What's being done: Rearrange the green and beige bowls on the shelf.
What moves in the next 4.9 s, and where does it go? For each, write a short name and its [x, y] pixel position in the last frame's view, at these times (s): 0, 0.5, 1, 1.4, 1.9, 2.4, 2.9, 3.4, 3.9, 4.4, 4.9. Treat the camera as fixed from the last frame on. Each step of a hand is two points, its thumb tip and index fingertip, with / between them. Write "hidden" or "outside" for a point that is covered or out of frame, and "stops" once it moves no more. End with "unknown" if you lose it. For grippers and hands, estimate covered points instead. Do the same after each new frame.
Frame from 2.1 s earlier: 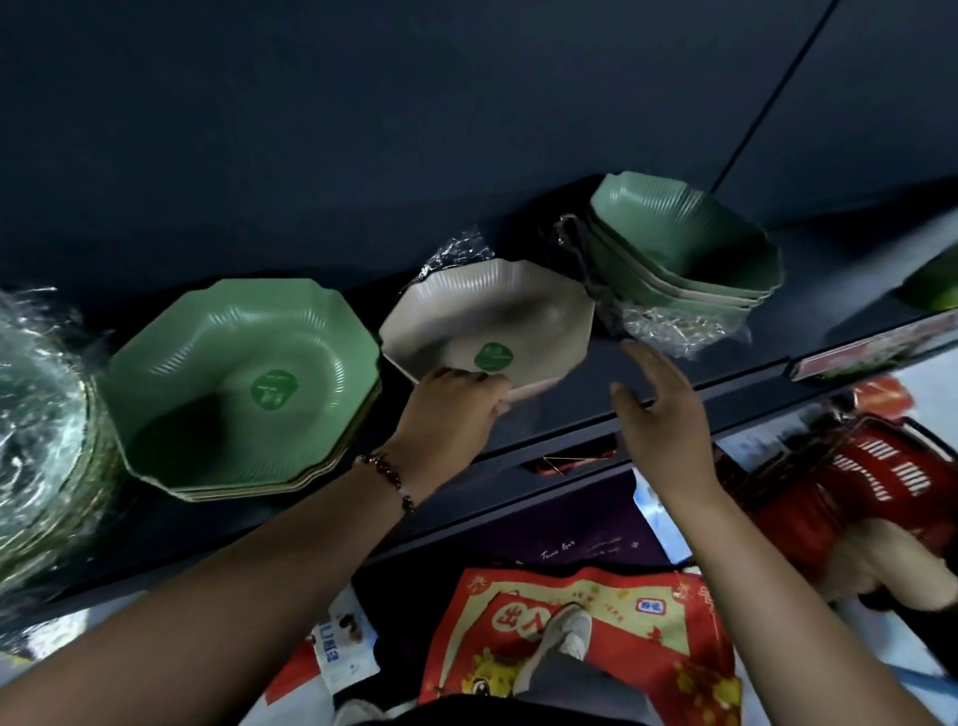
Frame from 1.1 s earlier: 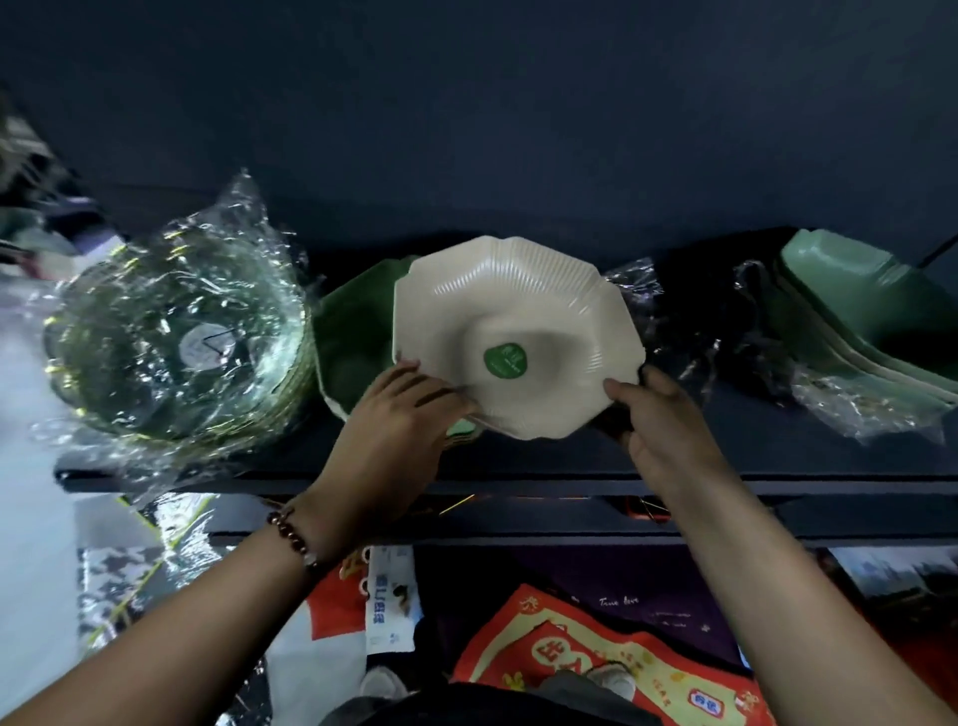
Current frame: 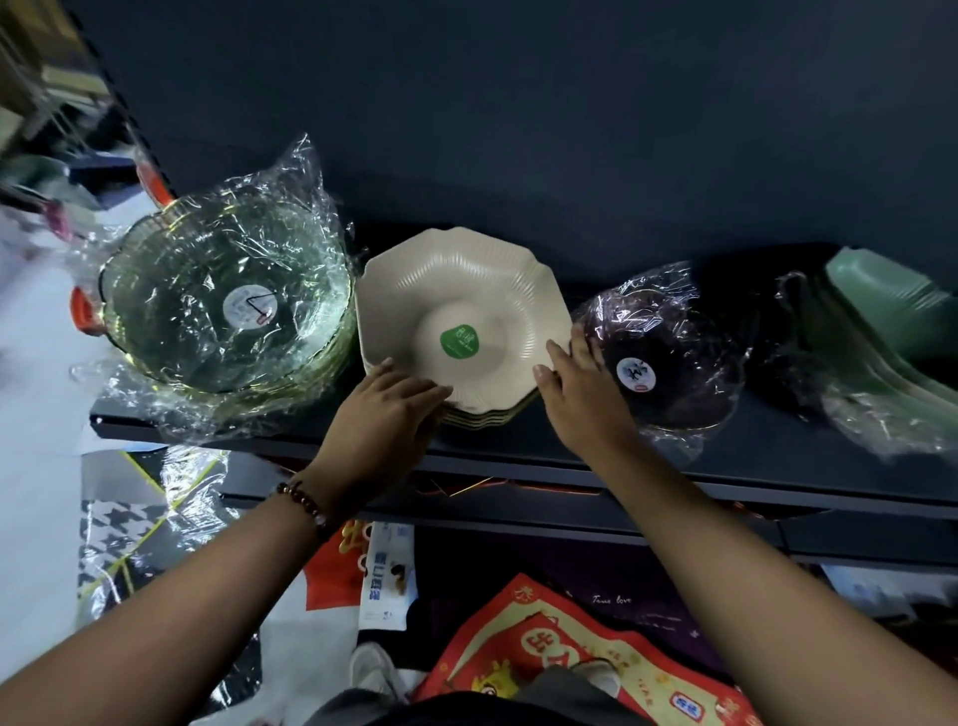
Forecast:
beige octagonal bowl: [464, 319] [429, 312] [429, 312] [429, 312] [429, 312] [429, 312] [429, 312] hidden hidden hidden hidden
green octagonal bowl: [898, 311] [898, 311] [898, 311] [910, 330] [941, 337] [703, 311] [473, 295] [452, 320] [449, 308] stops
left hand: [439, 411]/[442, 395] [638, 389]/[632, 343] outside outside outside [711, 382]/[701, 374] [461, 397]/[475, 386] [458, 403]/[453, 404] [507, 392]/[506, 359] [782, 376]/[795, 324] [936, 415]/[943, 409]
right hand: [540, 363]/[551, 337] [700, 392]/[733, 339] outside outside outside [847, 372]/[855, 335] [592, 320]/[574, 285] [562, 341]/[572, 301] [573, 335]/[593, 300] [840, 393]/[873, 341] outside

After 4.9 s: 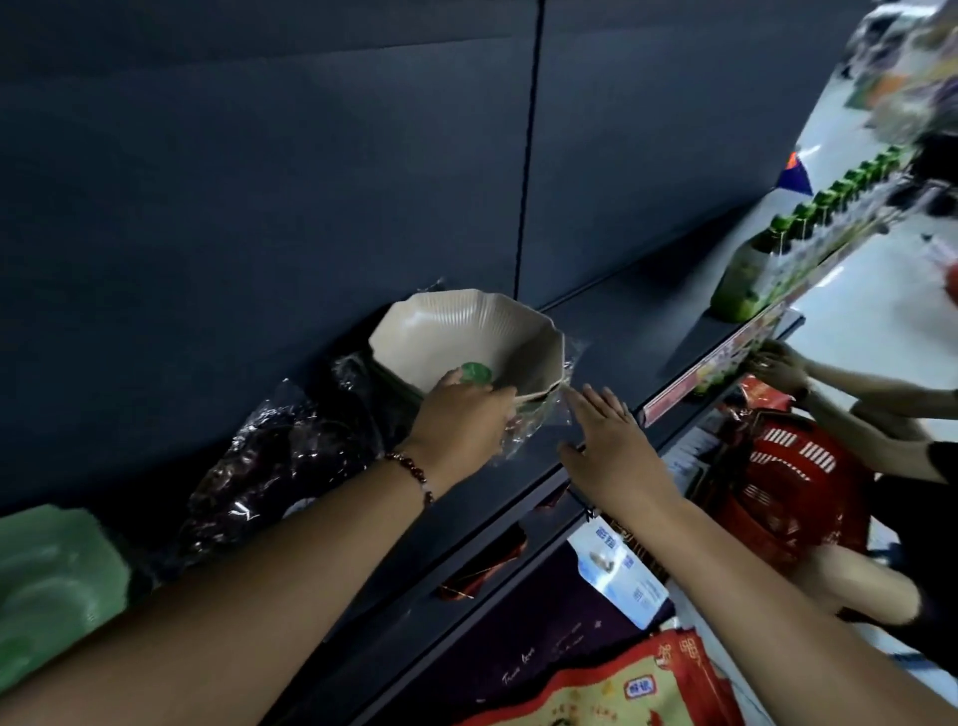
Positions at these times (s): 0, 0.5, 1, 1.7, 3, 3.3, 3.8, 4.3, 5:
beige octagonal bowl: [469, 344] [485, 354] [373, 416] [48, 596] outside stops
green octagonal bowl: hidden [471, 357] [471, 357] [471, 357] [471, 357] [471, 357] [477, 353] [447, 365] [125, 533]
left hand: [497, 418]/[503, 406] [481, 382]/[483, 369] [261, 576]/[272, 560] outside [266, 591]/[266, 521] [502, 432]/[494, 381] [517, 394]/[508, 401] [453, 418]/[448, 415] outside
right hand: [559, 432]/[568, 373] [576, 389]/[578, 375] [463, 470]/[454, 454] [51, 684]/[54, 665] [341, 523]/[329, 453] [536, 444]/[532, 381] [590, 445]/[579, 410] [562, 319]/[544, 338] [225, 517]/[208, 495]

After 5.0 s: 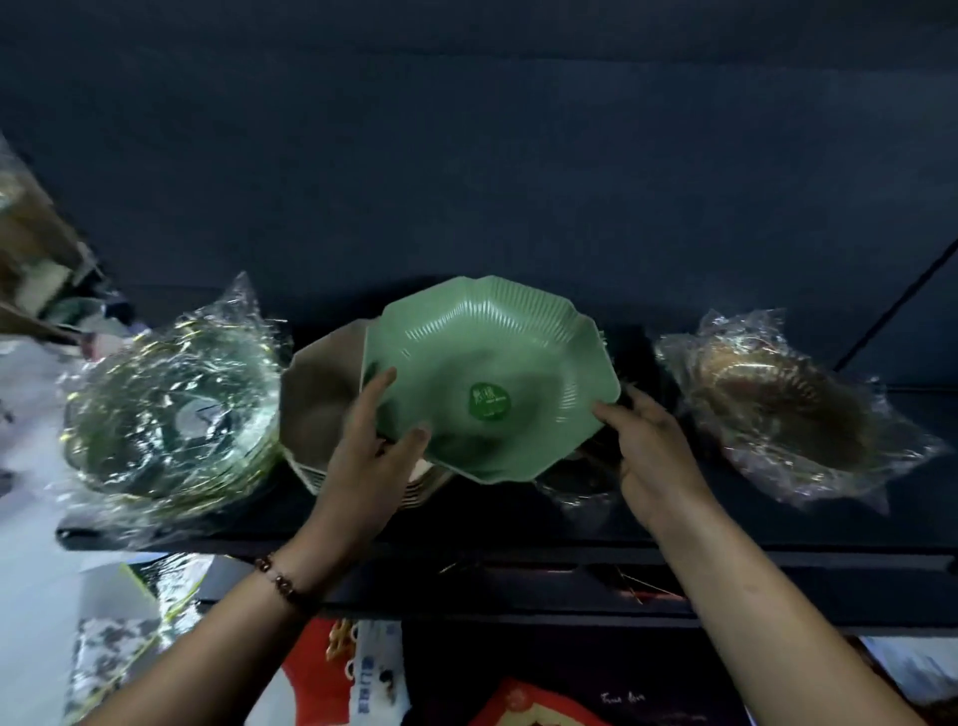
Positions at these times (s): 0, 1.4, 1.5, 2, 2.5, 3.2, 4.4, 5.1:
green octagonal bowl: [489, 379] [376, 398] stops
plastic-wrapped tan bowl: [781, 407] [781, 407] [781, 407] [781, 407] [786, 401] [786, 339] [801, 410] [801, 410]
plastic-wrapped purple bowl: [581, 476] [581, 476] [581, 476] [581, 476] [581, 476] [581, 476] [597, 424] [622, 464]
left hand: [429, 426]/[400, 368] [446, 432]/[450, 370] [511, 435]/[519, 372] [795, 473]/[824, 423] [775, 452]/[786, 458] [814, 359]/[800, 354] [587, 518]/[591, 513] [661, 573]/[651, 522]
right hand: [589, 402]/[583, 382] [515, 427]/[538, 386] [570, 438]/[596, 391] [842, 523]/[876, 479] [867, 505]/[869, 475] outside/[911, 387] [897, 490]/[897, 496] [682, 494]/[676, 494]

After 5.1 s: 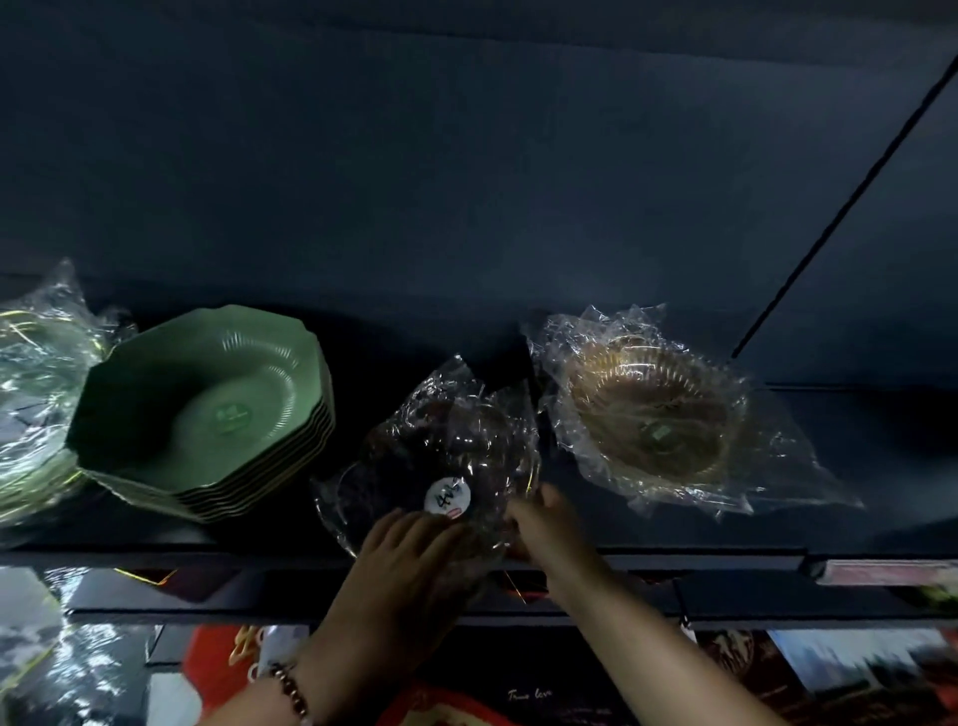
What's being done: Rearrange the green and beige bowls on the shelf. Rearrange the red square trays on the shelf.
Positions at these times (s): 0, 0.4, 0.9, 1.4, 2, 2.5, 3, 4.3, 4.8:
plastic-wrapped purple bowl: [437, 472] [475, 440] [689, 382] [656, 393] [640, 388] stops
left hand: [466, 588]/[470, 532] [421, 536]/[418, 502] [628, 427]/[618, 412] [618, 431]/[599, 420] [551, 470]/[554, 415] [349, 527]/[328, 476] [312, 542]/[325, 472] [371, 651]/[385, 611] [241, 675]/[257, 632]
right hand: [502, 502]/[500, 501] [574, 473]/[567, 453] [781, 442]/[767, 423] [738, 419]/[750, 406] [688, 412]/[736, 388] [406, 489]/[415, 429] [364, 527]/[388, 464] [406, 670]/[427, 630] [292, 703]/[318, 655]

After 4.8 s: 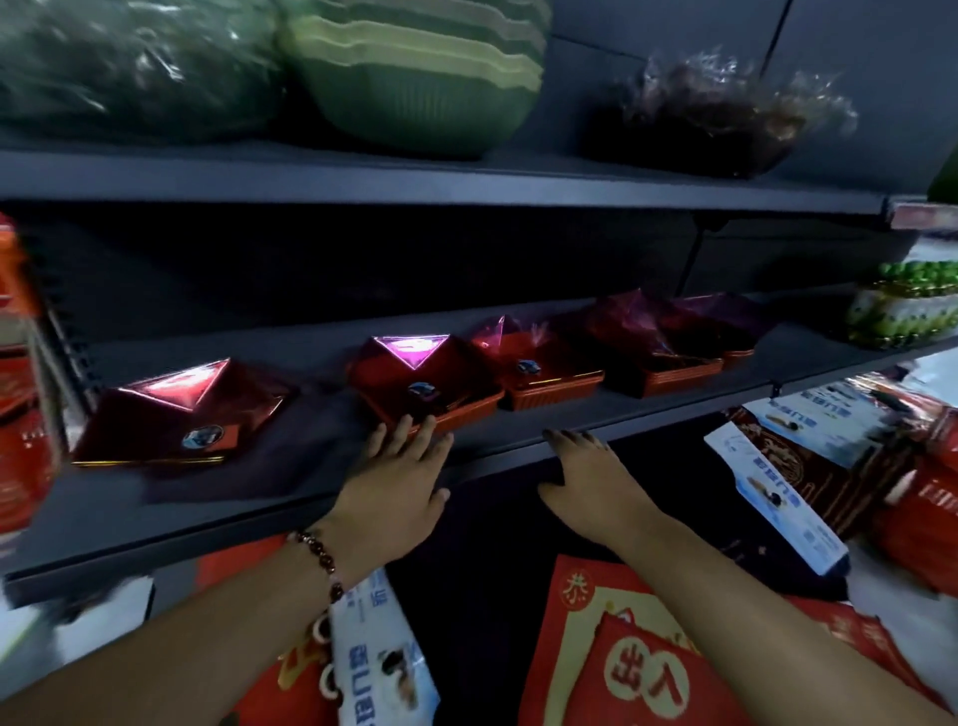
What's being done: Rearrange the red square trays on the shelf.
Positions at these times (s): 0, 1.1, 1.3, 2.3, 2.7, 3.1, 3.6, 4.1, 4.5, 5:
translucent red square tray: [651, 332] [651, 327] [650, 329] [665, 333] [677, 302] [568, 344] [425, 408] [210, 374] [198, 409] [194, 412]
left hand: [450, 477]/[451, 417] [648, 363]/[658, 326] [638, 347]/[646, 309] [648, 346]/[660, 312] [661, 306]/[625, 289] [537, 389]/[537, 370] [376, 452]/[361, 421] [114, 414]/[124, 393] [81, 450]/[91, 411] [169, 426]/[149, 397]
right hand: [540, 480]/[543, 418] [661, 340]/[664, 344] [677, 337]/[670, 327] [710, 335]/[712, 344] [731, 339]/[719, 327] [620, 395]/[613, 362] [477, 449]/[476, 426] [257, 402]/[253, 381] [230, 437]/[276, 402] [233, 429]/[242, 403]

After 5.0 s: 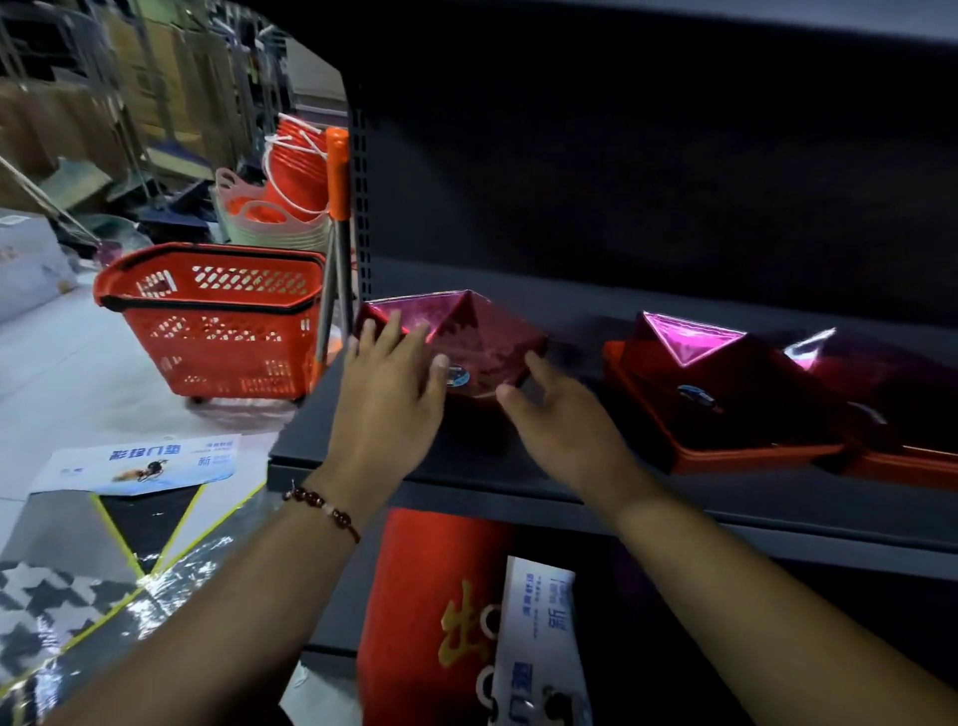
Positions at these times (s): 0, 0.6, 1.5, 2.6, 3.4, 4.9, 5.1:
translucent red square tray: [718, 386] [718, 386] [735, 398] [792, 389] [458, 331] [486, 344] [486, 344]
translucent red square tray: hidden hidden hidden hidden [731, 402] [752, 393] [767, 394]
left hand: [437, 357]/[424, 319] [744, 441]/[747, 388] [807, 422]/[824, 417] [788, 476]/[762, 452] [403, 362]/[391, 353] [692, 479]/[696, 407] [706, 474]/[693, 389]
right hand: [502, 384]/[512, 355] [750, 505]/[751, 431] [870, 456]/[877, 416] [935, 491]/[901, 456] [525, 397]/[489, 369] [788, 483]/[762, 445] [806, 489]/[786, 449]

